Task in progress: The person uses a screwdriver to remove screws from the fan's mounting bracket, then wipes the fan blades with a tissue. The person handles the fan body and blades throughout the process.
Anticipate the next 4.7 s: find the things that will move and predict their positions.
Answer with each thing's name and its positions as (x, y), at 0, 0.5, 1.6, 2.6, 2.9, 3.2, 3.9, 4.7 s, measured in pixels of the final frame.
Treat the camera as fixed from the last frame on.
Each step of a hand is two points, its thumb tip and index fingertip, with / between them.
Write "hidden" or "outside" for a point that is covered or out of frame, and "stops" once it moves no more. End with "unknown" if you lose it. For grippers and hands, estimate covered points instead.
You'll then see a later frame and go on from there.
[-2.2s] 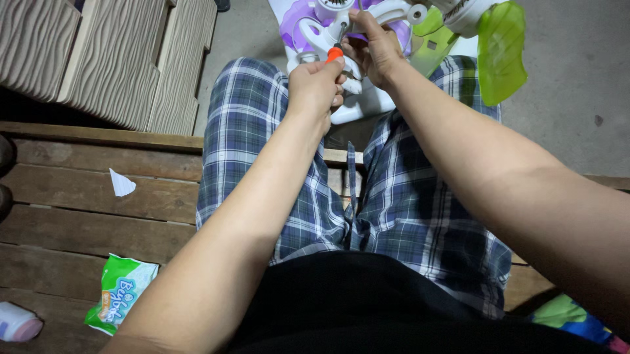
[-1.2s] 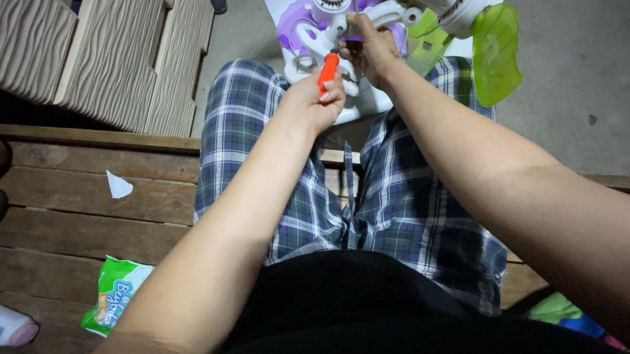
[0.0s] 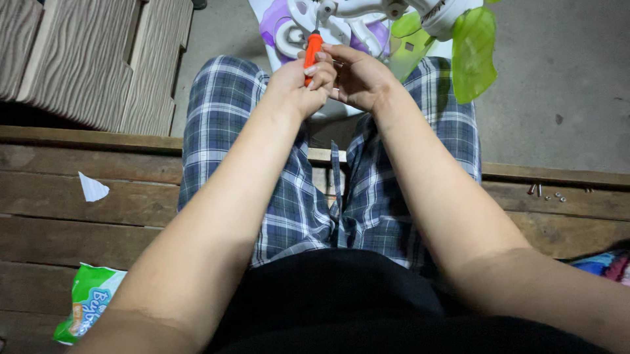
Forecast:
orange-handled screwdriver: (313, 47) (322, 52) (299, 72) (301, 72) (300, 72) (302, 73) (307, 64) (306, 70)
white fan with green blades: (433, 14) (438, 8) (420, 16) stops
left hand: (317, 54)/(321, 51) (325, 61)/(322, 67) (302, 85)/(285, 70) (302, 86)/(285, 68) (302, 87)/(284, 72) (301, 88)/(285, 72) (306, 74)/(296, 81) (300, 78)/(288, 60)
right hand: (330, 44)/(315, 52) (364, 4)/(366, 0) (344, 30)/(345, 38) (344, 35)/(346, 43) (344, 34)/(345, 43) (343, 39)/(343, 44) (338, 47)/(341, 48) (338, 47)/(343, 48)

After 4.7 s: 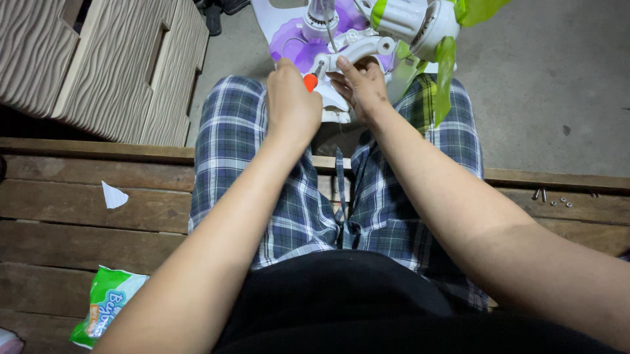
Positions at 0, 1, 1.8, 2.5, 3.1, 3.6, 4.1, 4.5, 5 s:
orange-handled screwdriver: (310, 82) (308, 80) (309, 84) (315, 75) (315, 76) (318, 71) (308, 84) (316, 74) (303, 83)
left hand: (305, 89)/(293, 72) (316, 91)/(289, 77) (303, 93)/(314, 86) (314, 79)/(307, 83) (321, 80)/(315, 80) (310, 79)/(309, 82) (302, 75)/(309, 83) (306, 80)/(298, 62) (298, 72)/(307, 79)

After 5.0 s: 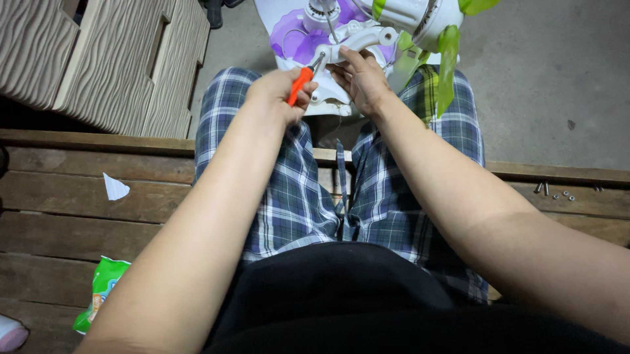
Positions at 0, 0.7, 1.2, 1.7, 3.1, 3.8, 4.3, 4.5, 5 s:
orange-handled screwdriver: (304, 78) (310, 70) (318, 64) (311, 80) (306, 76) (316, 75) (312, 85) (310, 78) (312, 79)
left hand: (298, 66)/(307, 73) (302, 74)/(294, 56) (310, 66)/(308, 76) (307, 76)/(318, 75) (307, 89)/(289, 78) (313, 76)/(313, 87) (298, 87)/(313, 91) (320, 94)/(307, 91) (303, 81)/(303, 92)

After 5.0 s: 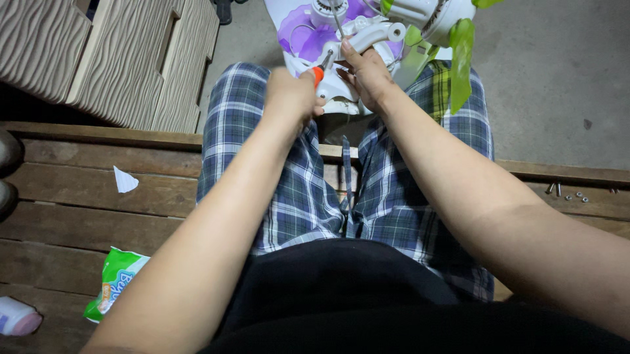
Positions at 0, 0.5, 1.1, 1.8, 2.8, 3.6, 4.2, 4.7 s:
left hand: (308, 76)/(308, 88) (314, 66)/(319, 77) (328, 78)/(325, 83) (326, 83)/(320, 88) (329, 82)/(324, 82) (326, 80)/(337, 76) (322, 70)/(317, 91) (324, 78)/(332, 75)

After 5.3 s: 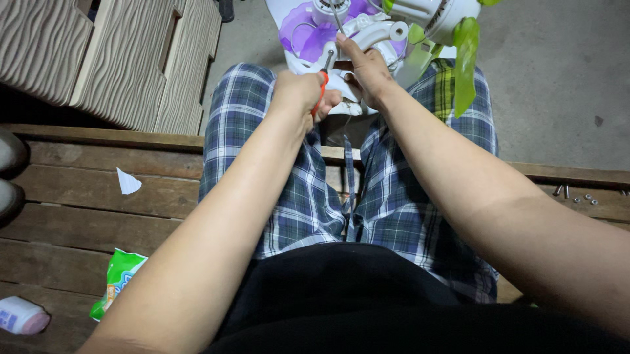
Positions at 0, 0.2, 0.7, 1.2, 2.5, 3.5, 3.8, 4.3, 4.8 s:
orange-handled screwdriver: (323, 79) (325, 83) (320, 88) (329, 90) (315, 77) (325, 84) (323, 89) (327, 86) (320, 90)
left hand: (319, 73)/(322, 81) (317, 76)/(332, 79) (330, 74)/(325, 79) (321, 79)/(337, 86) (315, 59)/(323, 70) (323, 70)/(330, 77) (339, 70)/(336, 76) (321, 78)/(330, 80) (332, 73)/(327, 79)
right hand: (341, 37)/(332, 49) (343, 38)/(333, 50) (342, 37)/(334, 50) (343, 34)/(336, 48) (343, 36)/(339, 62) (342, 38)/(341, 50) stops

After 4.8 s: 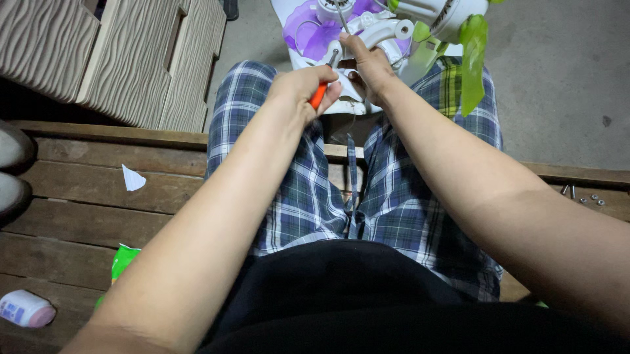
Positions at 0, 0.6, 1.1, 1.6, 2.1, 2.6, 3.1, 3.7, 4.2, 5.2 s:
orange-handled screwdriver: (321, 89) (322, 78) (323, 85) (321, 84) (323, 87) (322, 74) (320, 89) (319, 88) (322, 77) (297, 15)
white fan with green blades: (441, 13) (441, 14) (442, 13) (439, 12) (438, 11) (437, 12) (438, 12) (439, 12) (437, 11) (484, 2)
left hand: (332, 72)/(328, 78) (330, 76)/(344, 74) (325, 72)/(330, 81) (329, 64)/(329, 73) (325, 70)/(334, 83) (330, 80)/(324, 84) (318, 81)/(329, 83) (326, 71)/(326, 78) (323, 77)/(334, 68) (322, 9)/(317, 15)
right hand: (345, 39)/(341, 53) (345, 37)/(340, 49) (346, 36)/(343, 48) (343, 36)/(341, 47) (343, 37)/(342, 50) (341, 40)/(338, 51) (342, 36)/(340, 47) (343, 37)/(340, 48) (342, 36)/(342, 50) outside

